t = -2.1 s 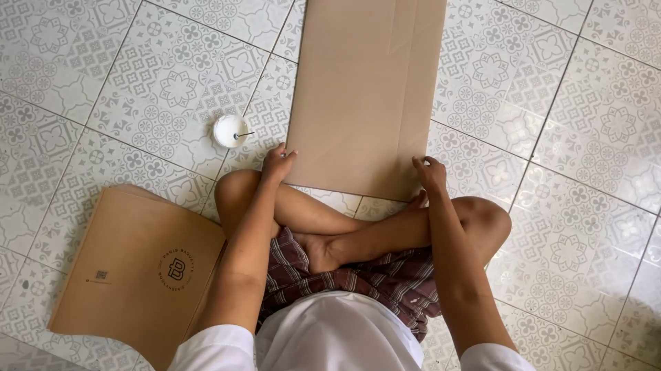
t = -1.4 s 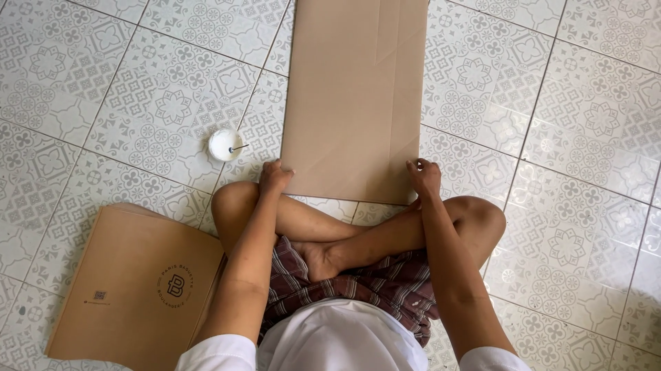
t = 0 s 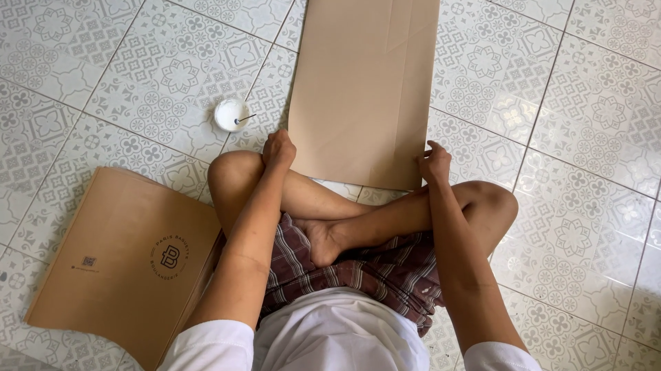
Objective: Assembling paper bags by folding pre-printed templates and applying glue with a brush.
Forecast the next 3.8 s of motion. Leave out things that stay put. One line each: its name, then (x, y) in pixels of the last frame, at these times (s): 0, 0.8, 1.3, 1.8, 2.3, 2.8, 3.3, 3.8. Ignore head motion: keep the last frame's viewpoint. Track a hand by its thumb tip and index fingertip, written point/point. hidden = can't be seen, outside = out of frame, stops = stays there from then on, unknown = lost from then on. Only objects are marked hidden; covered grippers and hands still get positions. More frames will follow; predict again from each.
brown paper bag template: (364, 82) (360, 93) (366, 92) (371, 76) (380, 51) (383, 48) (373, 86) (372, 92)
left hand: (285, 144)/(286, 144) (284, 152)/(281, 147) (296, 155)/(284, 145) (304, 95)/(295, 92) (325, 11)/outside (325, 5)/outside (306, 32)/(318, 31) (320, 30)/(325, 17)
right hand: (418, 157)/(429, 144) (423, 169)/(424, 171) (418, 161)/(423, 162) (426, 104)/(434, 106) (444, 29)/(453, 24) (457, 26)/(464, 21) (454, 65)/(449, 55) (448, 53)/(452, 43)

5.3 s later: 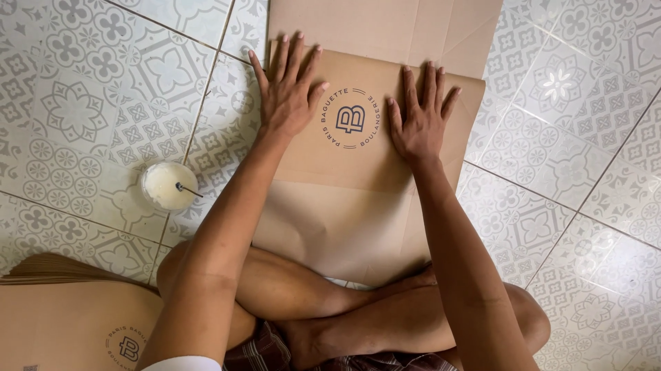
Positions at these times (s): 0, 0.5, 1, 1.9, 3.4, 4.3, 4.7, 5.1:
brown paper bag template: (359, 160) (366, 161) (355, 166) (383, 156) (365, 163) (361, 154) (365, 153) (366, 149)
left hand: (328, 81)/(318, 45) (387, 97)/(382, 64) (312, 76)/(293, 41) (314, 76)/(306, 44) (313, 66)/(294, 33) (280, 61)/(264, 31) (277, 165)/(267, 143) (279, 184)/(267, 165)
right hand: (388, 99)/(409, 65) (388, 101)/(409, 69) (390, 100)/(414, 70) (312, 82)/(324, 54) (488, 101)/(495, 86) (463, 96)/(491, 82) (444, 185)/(462, 157) (439, 207)/(458, 193)

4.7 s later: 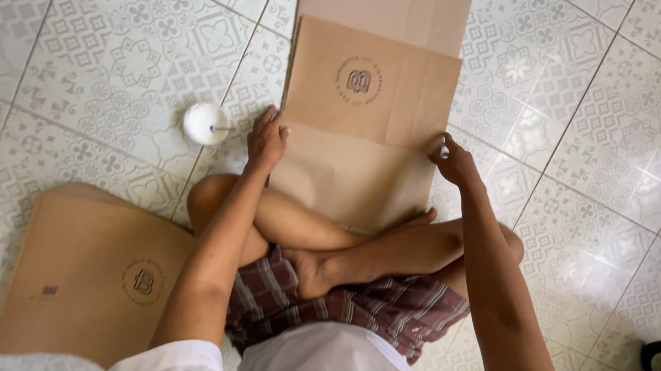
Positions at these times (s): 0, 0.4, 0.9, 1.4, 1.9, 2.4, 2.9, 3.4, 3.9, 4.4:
brown paper bag template: (364, 126) (364, 125) (362, 127) (360, 112) (346, 113) (349, 113) (352, 109) (360, 100) (363, 96) (364, 94)
left hand: (288, 131)/(281, 113) (288, 151)/(278, 136) (283, 156)/(273, 139) (272, 143)/(278, 130) (251, 154)/(274, 146) (258, 142)/(270, 131) (256, 148)/(275, 141) (275, 137)/(269, 136) (306, 146)/(311, 103) (351, 131)/(350, 103)
right hand: (430, 157)/(446, 135) (427, 183)/(443, 173) (428, 178)/(435, 170) (423, 164)/(430, 147) (415, 183)/(403, 165) (411, 180)/(403, 162) (417, 174)/(407, 166) (416, 163)/(424, 162) (404, 152)/(407, 117) (372, 127)/(389, 102)

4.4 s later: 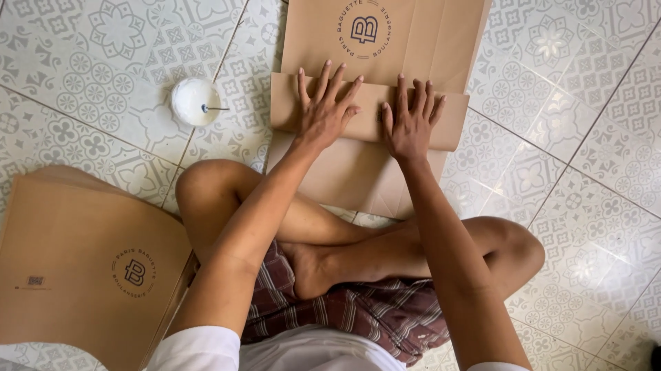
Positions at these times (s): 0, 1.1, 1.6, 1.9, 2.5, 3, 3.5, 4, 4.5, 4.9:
left hand: (361, 108)/(361, 76) (368, 125)/(372, 101) (339, 145)/(351, 114) (324, 129)/(333, 101) (319, 106)/(318, 78) (321, 106)/(321, 82) (316, 110)/(320, 85) (320, 108)/(317, 81) (316, 112)/(308, 79) (284, 125)/(264, 93)
right hand: (384, 103)/(404, 76) (369, 118)/(381, 91) (369, 119)/(381, 92) (370, 118)/(381, 91) (385, 115)/(398, 93) (405, 111)/(433, 94) (314, 111)/(328, 81) (393, 115)/(406, 88) (412, 119)/(434, 92) (430, 163)/(449, 138)

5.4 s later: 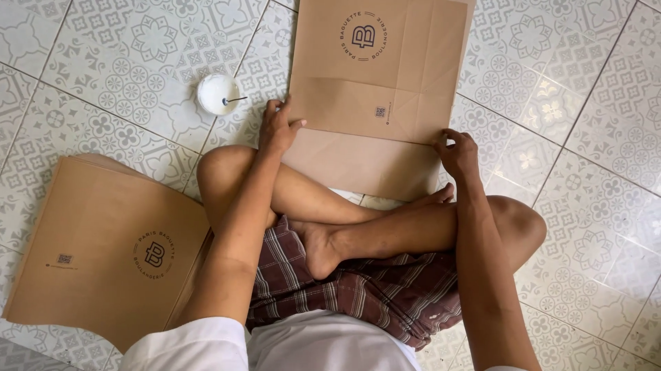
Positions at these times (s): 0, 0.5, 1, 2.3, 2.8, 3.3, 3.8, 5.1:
left hand: (304, 121)/(290, 98) (305, 122)/(288, 96) (304, 123)/(286, 95) (292, 121)/(287, 102) (295, 121)/(290, 95) (289, 119)/(290, 102) (286, 117)/(287, 101) (262, 90)/(279, 99)
right hand: (435, 145)/(446, 130) (396, 150)/(405, 114) (286, 158)/(304, 122) (413, 161)/(440, 138) (416, 156)/(440, 138) (422, 153)/(444, 137) (431, 146)/(453, 138) (483, 126)/(446, 136)

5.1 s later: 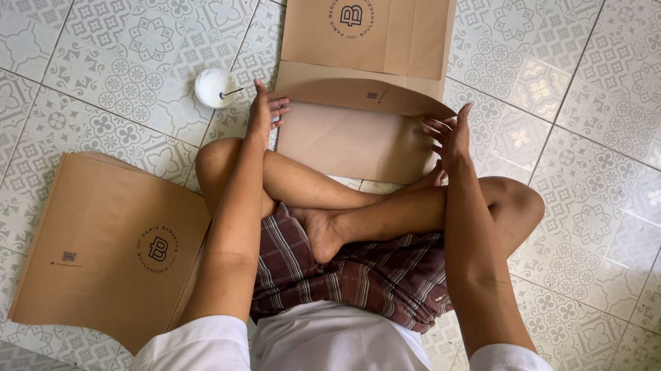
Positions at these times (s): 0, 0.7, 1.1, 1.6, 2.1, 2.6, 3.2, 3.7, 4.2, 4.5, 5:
brown paper bag template: (364, 57) (358, 82) (356, 91) (362, 103) stops
white glue cup: (215, 88) (215, 88) (215, 88) (222, 94) (231, 99) (247, 95) (364, 197) (373, 212) (376, 225) (380, 228) (374, 228)
thin glue brush: (231, 92) (231, 92) (231, 92) (240, 99) (249, 103) (263, 108) (372, 205) (381, 215) (389, 211) stops
left hand: (253, 79)/(270, 90) (275, 128)/(275, 119) (271, 140)/(268, 132) (207, 108)/(195, 110) (221, 113)/(218, 116) (233, 104)/(228, 104) (344, 219)/(333, 210) (353, 232)/(343, 213) (357, 245)/(348, 213) (358, 249)/(350, 217) (356, 250)/(348, 206)
right hand: (473, 103)/(437, 117) (412, 159)/(420, 142) (413, 168)/(416, 161) (408, 147)/(413, 146) (404, 145)/(410, 146) (400, 149)/(404, 145) (386, 222)/(394, 212) (400, 231)/(400, 230) (399, 215)/(408, 218) (412, 215)/(422, 229) (410, 229)/(416, 239)

